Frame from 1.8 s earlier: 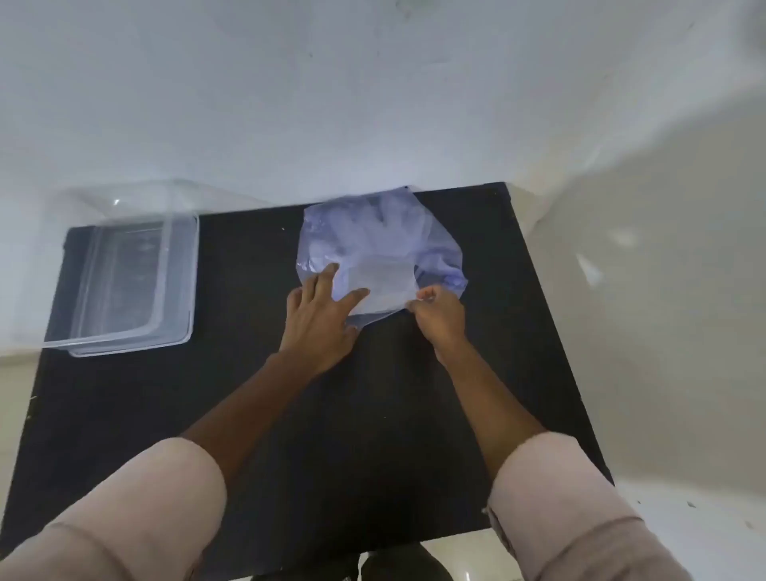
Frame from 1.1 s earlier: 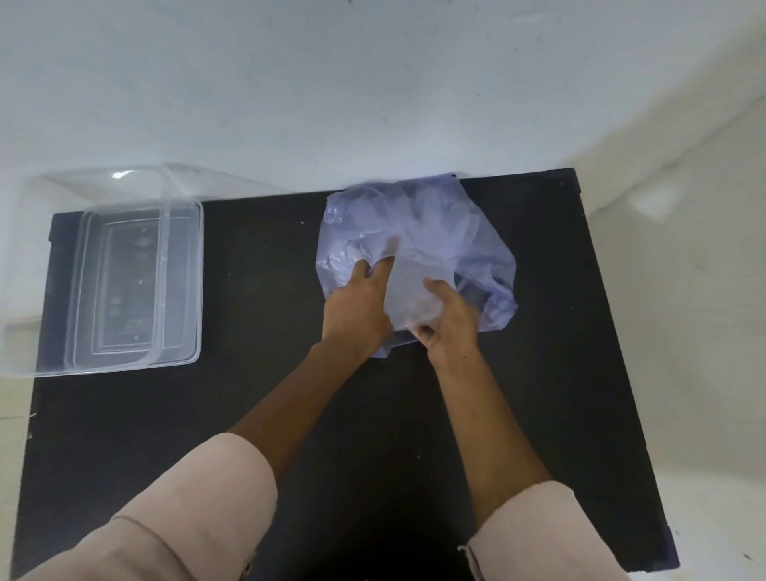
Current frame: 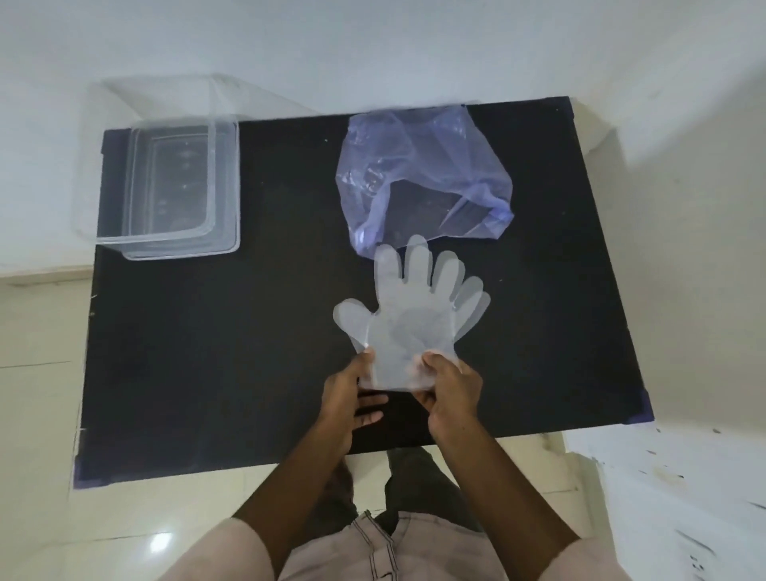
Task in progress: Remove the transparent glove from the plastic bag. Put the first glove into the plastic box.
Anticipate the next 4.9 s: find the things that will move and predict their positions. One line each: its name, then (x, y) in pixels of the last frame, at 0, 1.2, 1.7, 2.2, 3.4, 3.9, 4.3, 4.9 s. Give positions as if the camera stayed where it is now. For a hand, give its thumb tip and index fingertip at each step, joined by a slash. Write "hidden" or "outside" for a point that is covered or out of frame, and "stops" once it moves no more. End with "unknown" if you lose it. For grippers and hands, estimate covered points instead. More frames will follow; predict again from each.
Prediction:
transparent plastic glove: (413, 323) (301, 366) (304, 368) (300, 366) (294, 359) (295, 365) (315, 301) (316, 299)
transparent plastic glove: (415, 323) (315, 347) (317, 351) (313, 358) (303, 364) (299, 383) (308, 364) (313, 370)
left hand: (370, 353)/(379, 369) (240, 409)/(255, 408) (252, 418)/(258, 410) (268, 397)/(261, 409) (303, 473)/(290, 411) (296, 462)/(293, 405) (295, 459)/(293, 410) (281, 336)/(265, 283)
right hand: (423, 357)/(428, 351) (287, 434)/(292, 411) (287, 436)/(293, 415) (268, 440)/(295, 415) (294, 383)/(308, 377) (310, 319)/(311, 323) (350, 237)/(351, 254) (325, 211)/(332, 227)

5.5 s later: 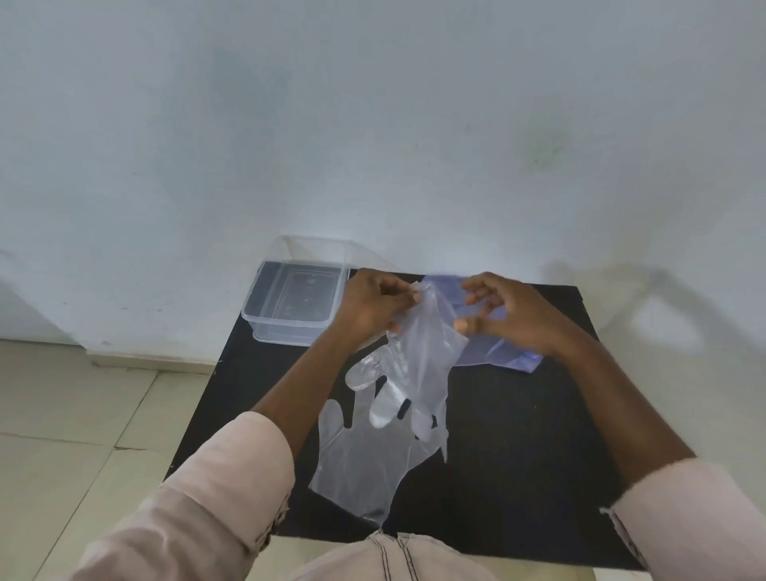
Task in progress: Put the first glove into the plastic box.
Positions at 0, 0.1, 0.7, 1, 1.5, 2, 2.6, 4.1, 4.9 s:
transparent plastic glove: (419, 353) (401, 349) (406, 338) (417, 337) (407, 341) (358, 336) (308, 351) (297, 191) (311, 247)
left hand: (417, 295)/(414, 296) (414, 292)/(409, 296) (402, 281)/(399, 287) (398, 293)/(396, 299) (378, 312)/(376, 314) (324, 299)/(327, 308) (274, 310)/(284, 317) (276, 161)/(283, 163) (283, 266)/(286, 273)
right hand: (453, 329)/(457, 299) (455, 357)/(456, 315) (447, 316)/(443, 318) (452, 315)/(462, 298) (441, 314)/(451, 290) (390, 304)/(397, 290) (342, 318)/(340, 321) (328, 165)/(321, 162) (311, 268)/(310, 272)

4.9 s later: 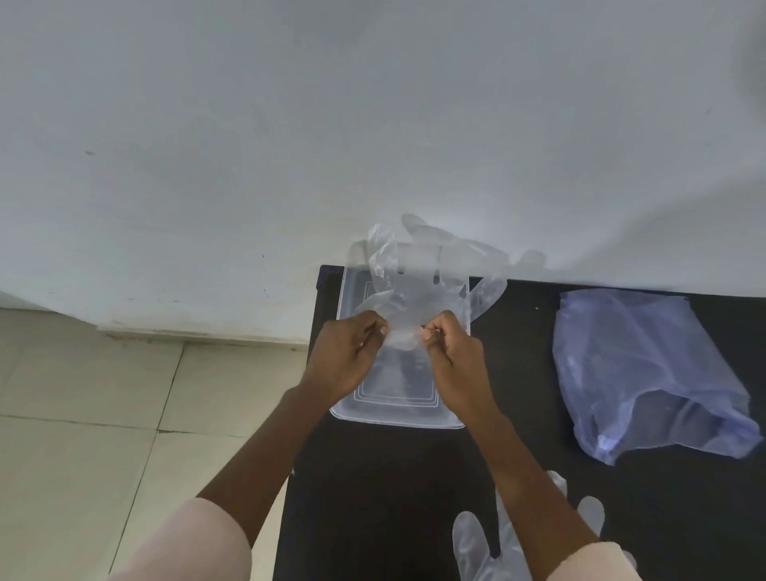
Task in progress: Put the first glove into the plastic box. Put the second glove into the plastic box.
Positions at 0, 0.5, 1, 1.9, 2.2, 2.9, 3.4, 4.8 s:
transparent plastic glove: (419, 287) (401, 313) (400, 340) (401, 357) stops
transparent plastic glove: (509, 557) (509, 557) (509, 557) (509, 557) (509, 557) (509, 557) (521, 563) (539, 552)
left hand: (380, 326)/(382, 333) (387, 364)/(387, 356) (362, 400)/(377, 380) (413, 327)/(420, 321) (456, 357)/(464, 351) outside outside outside
right hand: (428, 329)/(431, 341) (411, 356)/(414, 358) (446, 408)/(421, 398) (438, 345)/(436, 322) (497, 352)/(490, 344) outside outside outside

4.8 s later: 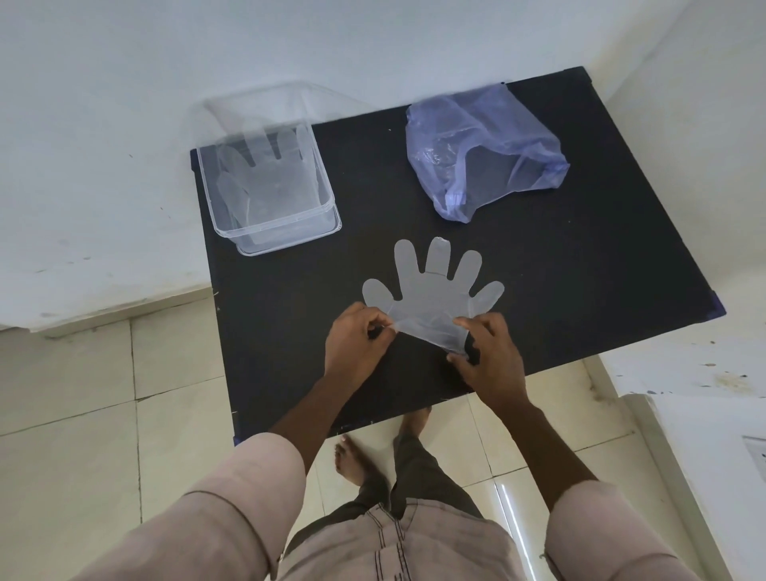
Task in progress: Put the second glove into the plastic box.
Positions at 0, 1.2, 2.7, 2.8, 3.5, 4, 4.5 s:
transparent plastic glove: (431, 302) (420, 287) (205, 22) (202, 32) (272, 172) (281, 192) (281, 196)
left hand: (392, 326)/(391, 325) (385, 243)/(389, 248) outside (139, 27)/(149, 32) (248, 186)/(253, 194) (258, 218)/(263, 218) (264, 221)/(252, 227)
right hand: (446, 353)/(459, 322) (459, 246)/(450, 250) outside (231, 10)/(229, 16) (275, 166)/(277, 168) (301, 206)/(297, 209) (309, 207)/(304, 209)

